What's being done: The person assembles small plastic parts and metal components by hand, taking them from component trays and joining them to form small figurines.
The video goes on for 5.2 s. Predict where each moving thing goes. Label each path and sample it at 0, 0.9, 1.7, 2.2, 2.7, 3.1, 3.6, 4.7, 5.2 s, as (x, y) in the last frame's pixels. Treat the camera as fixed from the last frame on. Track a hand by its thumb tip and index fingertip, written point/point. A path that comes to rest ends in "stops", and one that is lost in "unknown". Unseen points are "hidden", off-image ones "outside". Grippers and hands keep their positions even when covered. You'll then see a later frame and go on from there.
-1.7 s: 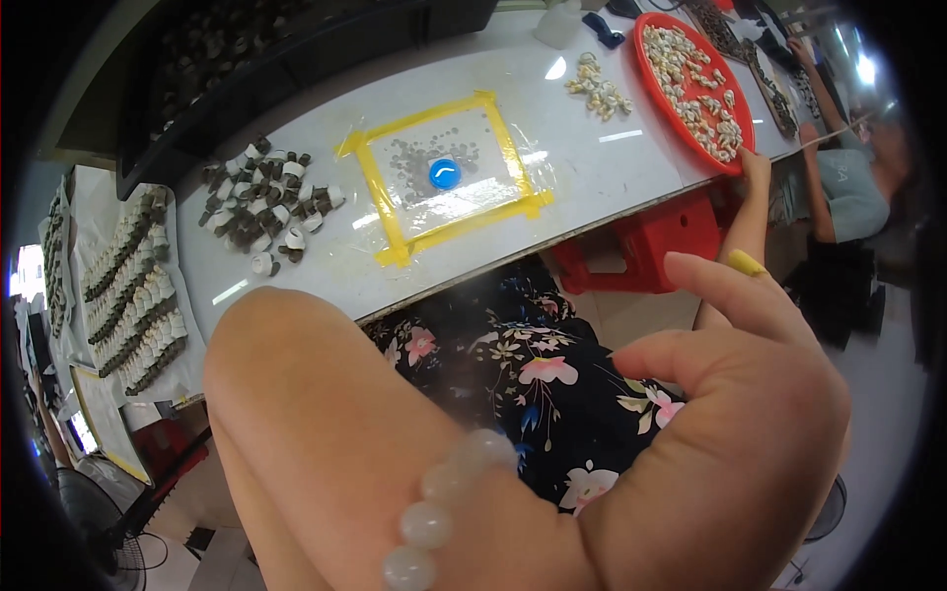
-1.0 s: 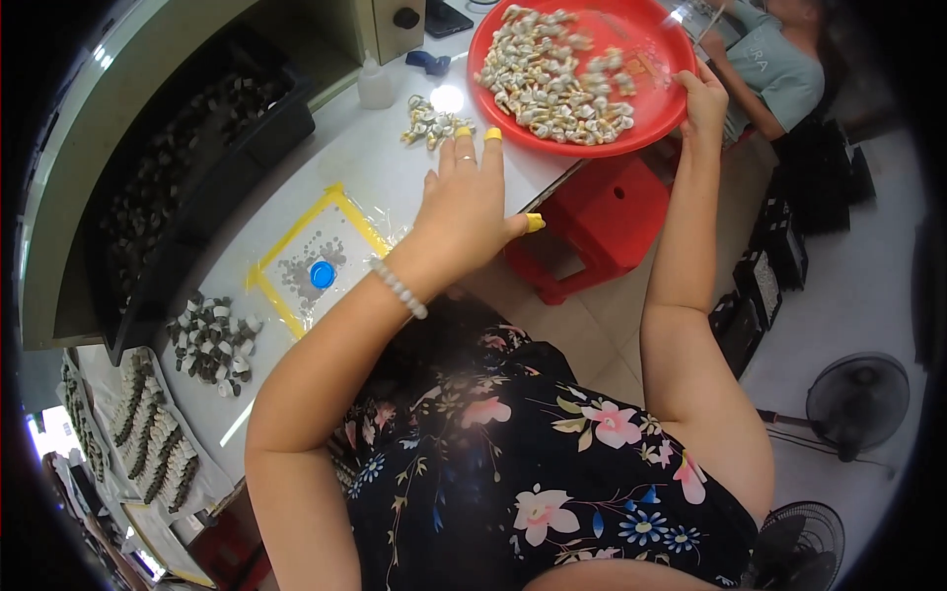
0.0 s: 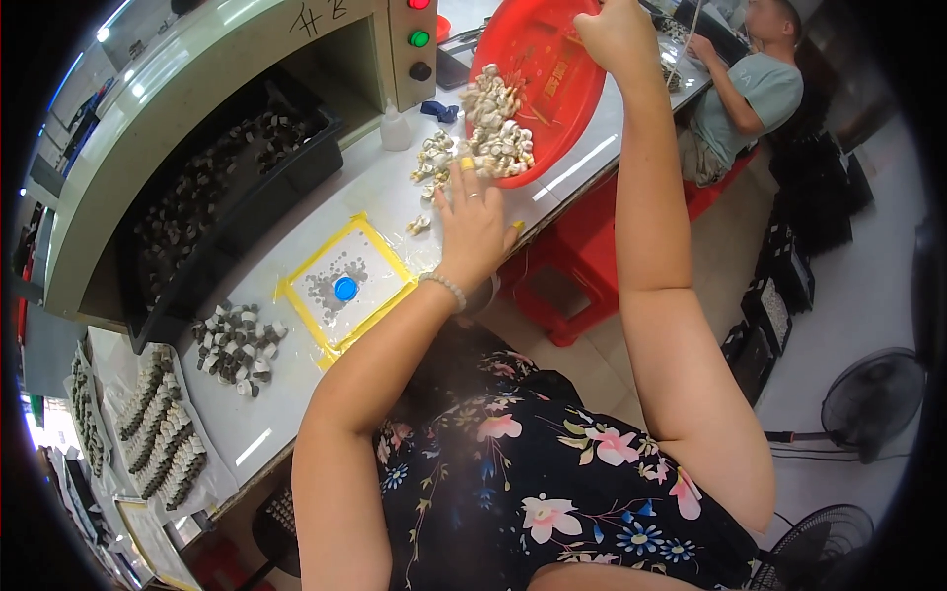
round red plastic tray: (539, 86) (536, 79) (589, 101) (542, 112) stops
heap of white-and-gold figurine tops: (494, 130) (444, 166) stops
brown-and-white figurine legs: hidden hidden hidden hidden hidden (258, 376) (265, 379) (308, 328) (311, 330)
white-and-gold figurine top: hidden hidden hidden hidden hidden (494, 204) (377, 277) (361, 266) (342, 277)
left hand: (515, 225)/(493, 198) (515, 240)/(506, 204) (537, 247)/(514, 198) (485, 345)/(471, 300) (285, 410)/(259, 393) (281, 389)/(257, 374) (277, 386)/(266, 373) (321, 345)/(320, 328) (327, 347)/(324, 327)
right hand: (588, 5)/outside (593, 26)/outside (660, 113)/(679, 95) (614, 132)/(625, 123) (514, 218)/(508, 202) (503, 213)/(498, 197) (400, 281)/(388, 273) (390, 274)/(376, 263) (373, 284)/(359, 273)

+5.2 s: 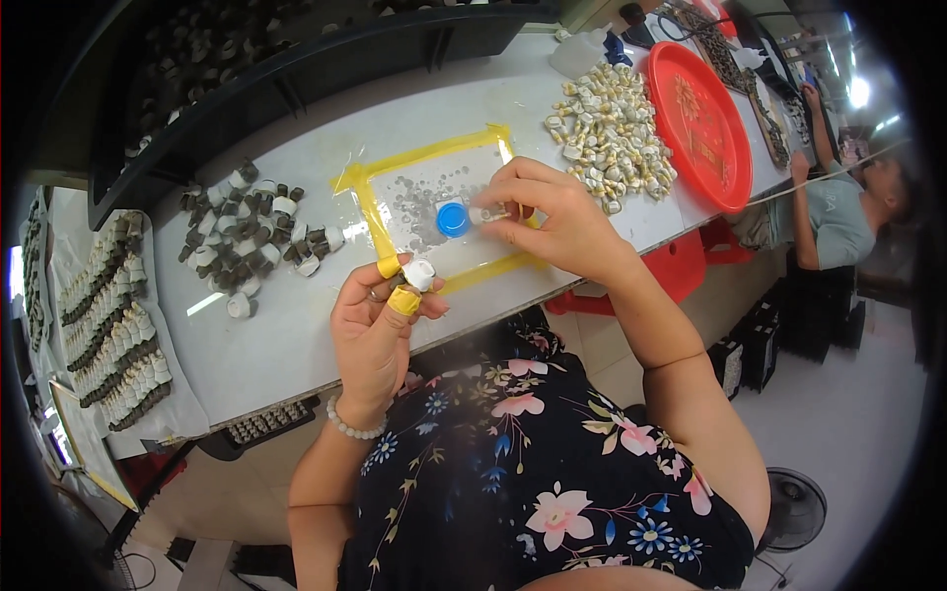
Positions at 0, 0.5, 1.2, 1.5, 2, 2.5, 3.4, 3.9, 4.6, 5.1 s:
brown-and-white figurine legs: (413, 276) (418, 277) (428, 269) (429, 271) (438, 280) (297, 354) (252, 355) (226, 355) stops
white-and-gold figurine top: (479, 213) (463, 218) (461, 214) (459, 239) (457, 272) (297, 332) (250, 331) (224, 330) stops
brown-and-white figurine legs: (241, 304) (241, 304) (241, 304) (241, 304) (241, 304) (241, 304) (251, 321) (385, 287) (424, 280) (426, 278)
white-and-gold figurine top: hidden hidden hidden hidden hidden (565, 185) (522, 219) (517, 210) (464, 218) (448, 263)
left hand: (406, 291)/(402, 254) (416, 294)/(408, 259) (424, 288)/(413, 254) (424, 288)/(414, 254) (434, 297)/(427, 270) (307, 365)/(288, 358) (266, 330)/(237, 315) (390, 301)/(381, 260) (417, 295)/(403, 268) (419, 293)/(412, 264)
right hand: (493, 228)/(481, 204) (477, 226)/(463, 211) (480, 224)/(464, 202) (479, 250)/(460, 221) (476, 283)/(455, 256) (583, 195)/(579, 170) (528, 221)/(530, 197) (512, 221)/(504, 197) (483, 229)/(458, 202) (471, 274)/(441, 243)

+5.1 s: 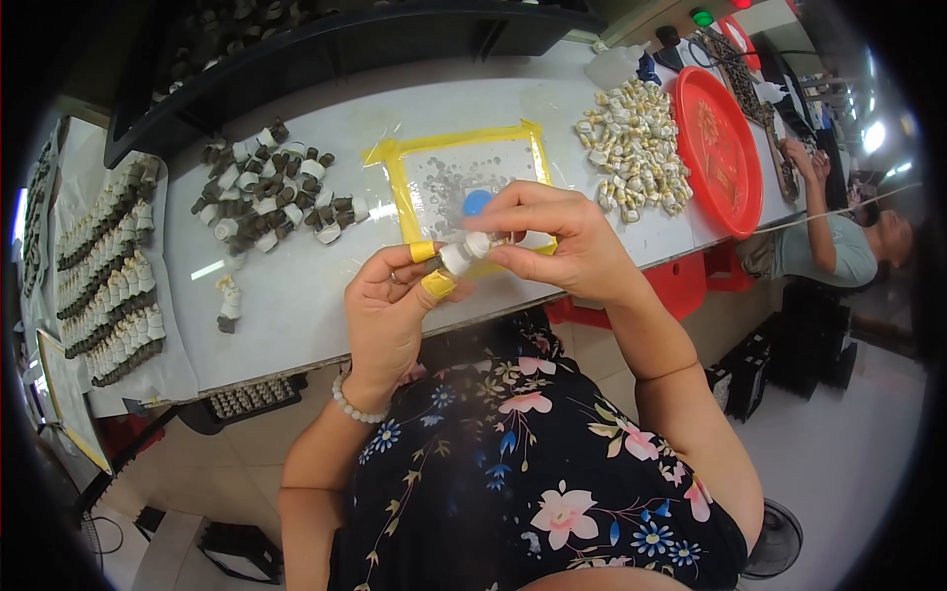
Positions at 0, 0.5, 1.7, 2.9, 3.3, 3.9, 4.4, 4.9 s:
brown-and-white figurine legs: (448, 260) (452, 270) (254, 322) stops
white-and-gold figurine top: (478, 244) (476, 264) (255, 299) stops
brown-and-white figurine legs: hidden hidden hidden (281, 243) (349, 267) (413, 254) (424, 258) (434, 262)
white-and-gold figurine top: hidden hidden (556, 204) (485, 201) (497, 201) (499, 202) (481, 227) (457, 251)
left hand: (439, 275)/(434, 246) (437, 289)/(432, 266) (274, 322)/(231, 304) (276, 263)/(270, 220) (333, 282)/(319, 237) (400, 268)/(417, 234) (408, 267)/(417, 245) (416, 270)/(423, 255)
right hand: (496, 260)/(471, 226) (492, 278)/(465, 249) (561, 218)/(561, 194) (502, 216)/(494, 199) (506, 215)/(494, 190) (509, 214)/(497, 187) (495, 237)/(479, 207) (473, 264)/(452, 236)

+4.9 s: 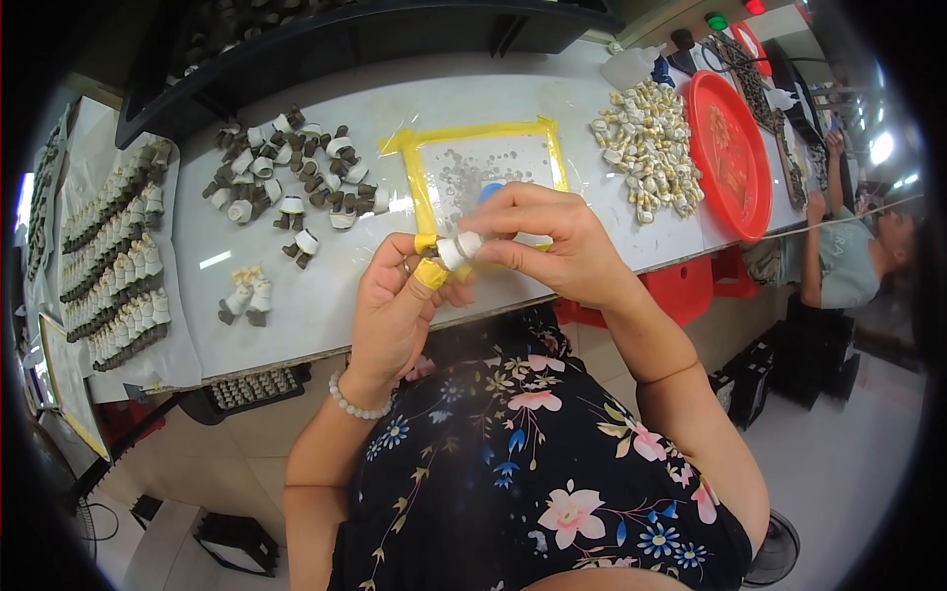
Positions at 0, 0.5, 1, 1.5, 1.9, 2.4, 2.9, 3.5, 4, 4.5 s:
brown-and-white figurine legs: (447, 254) (450, 260) (447, 262) (445, 265) (375, 323) (301, 326) (269, 319) stops
white-and-gold figurine top: (471, 244) (473, 254) (471, 257) (467, 261) (382, 296) (299, 300) (273, 294) stops
brown-and-white figurine legs: (303, 247) (303, 247) (303, 247) (303, 247) (303, 247) (303, 247) (303, 247) (340, 255) (354, 252) (411, 246)
white-and-gold figurine top: hidden hidden hidden hidden hidden (638, 212) (578, 211) (557, 206) (515, 203) (499, 200)
left hand: (429, 262)/(436, 247) (434, 264)/(437, 249) (428, 268)/(436, 257) (441, 272)/(438, 255) (381, 333)/(363, 312) (306, 326)/(277, 327) (290, 311)/(248, 308) (334, 281)/(329, 239) (364, 272)/(375, 232) (406, 264)/(394, 230)
right hand: (486, 256)/(466, 228) (489, 266)/(472, 238) (488, 270)/(469, 242) (487, 272)/(471, 241) (621, 224)/(633, 214) (639, 218)/(643, 203) (583, 229)/(582, 202) (567, 220)/(559, 193) (533, 212)/(525, 192) (517, 210)/(502, 193)

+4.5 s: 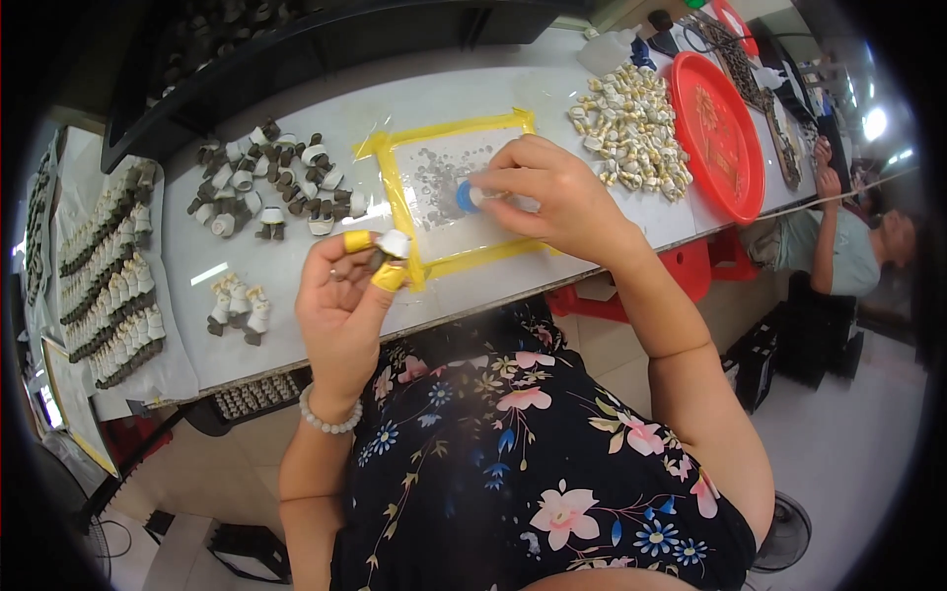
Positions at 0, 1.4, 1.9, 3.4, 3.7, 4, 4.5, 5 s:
brown-and-white figurine legs: (389, 247) (401, 285) (295, 326) (295, 331) stops
white-and-gold figurine top: (479, 195) (414, 268) (299, 300) (303, 302) (303, 302) (303, 302) (303, 302) (293, 308)
left hand: (386, 265)/(374, 232) (393, 306)/(383, 285) (297, 348)/(282, 339) (221, 336)/(209, 317) (213, 329)/(204, 309) (225, 335)/(213, 317) (306, 340)/(268, 328) (300, 346)/(274, 342)
right hand: (497, 204)/(480, 187) (546, 210)/(542, 195) (601, 175)/(608, 162) (583, 186)/(587, 170) stops

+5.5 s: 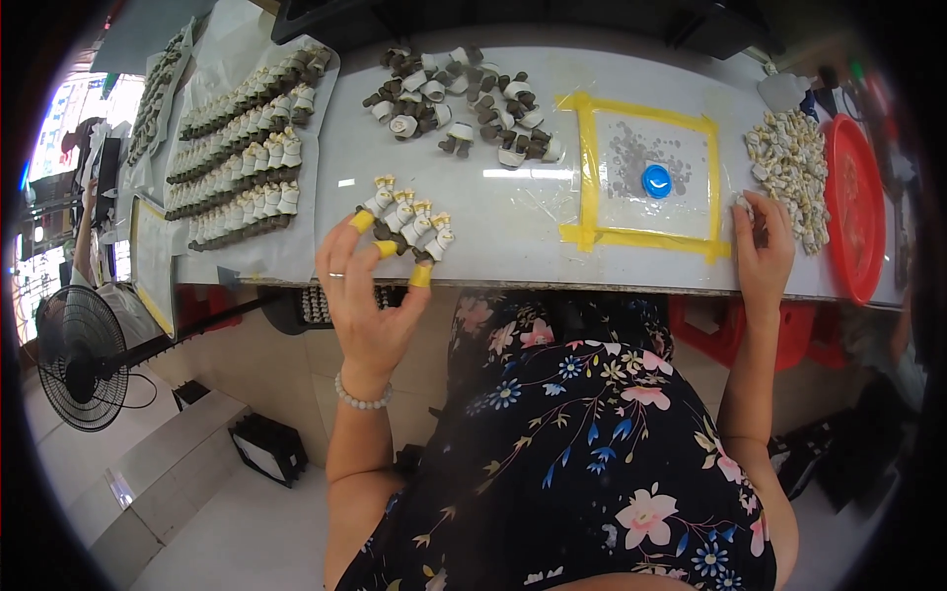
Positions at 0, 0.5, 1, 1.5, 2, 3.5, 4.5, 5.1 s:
brown-and-white figurine legs: (428, 253) (428, 257) (427, 256) (430, 246) (443, 215) hidden hidden hidden
white-and-gold figurine top: (442, 229) (442, 231) (442, 232) (446, 225) (458, 198) hidden hidden hidden
left hand: (407, 265)/(385, 247) (353, 232)/(354, 206) (418, 262)/(362, 202) (437, 251)/(385, 197) (445, 226)/(405, 176) (190, 232)/(183, 226) (174, 230)/(175, 218) (170, 214)/(171, 211)

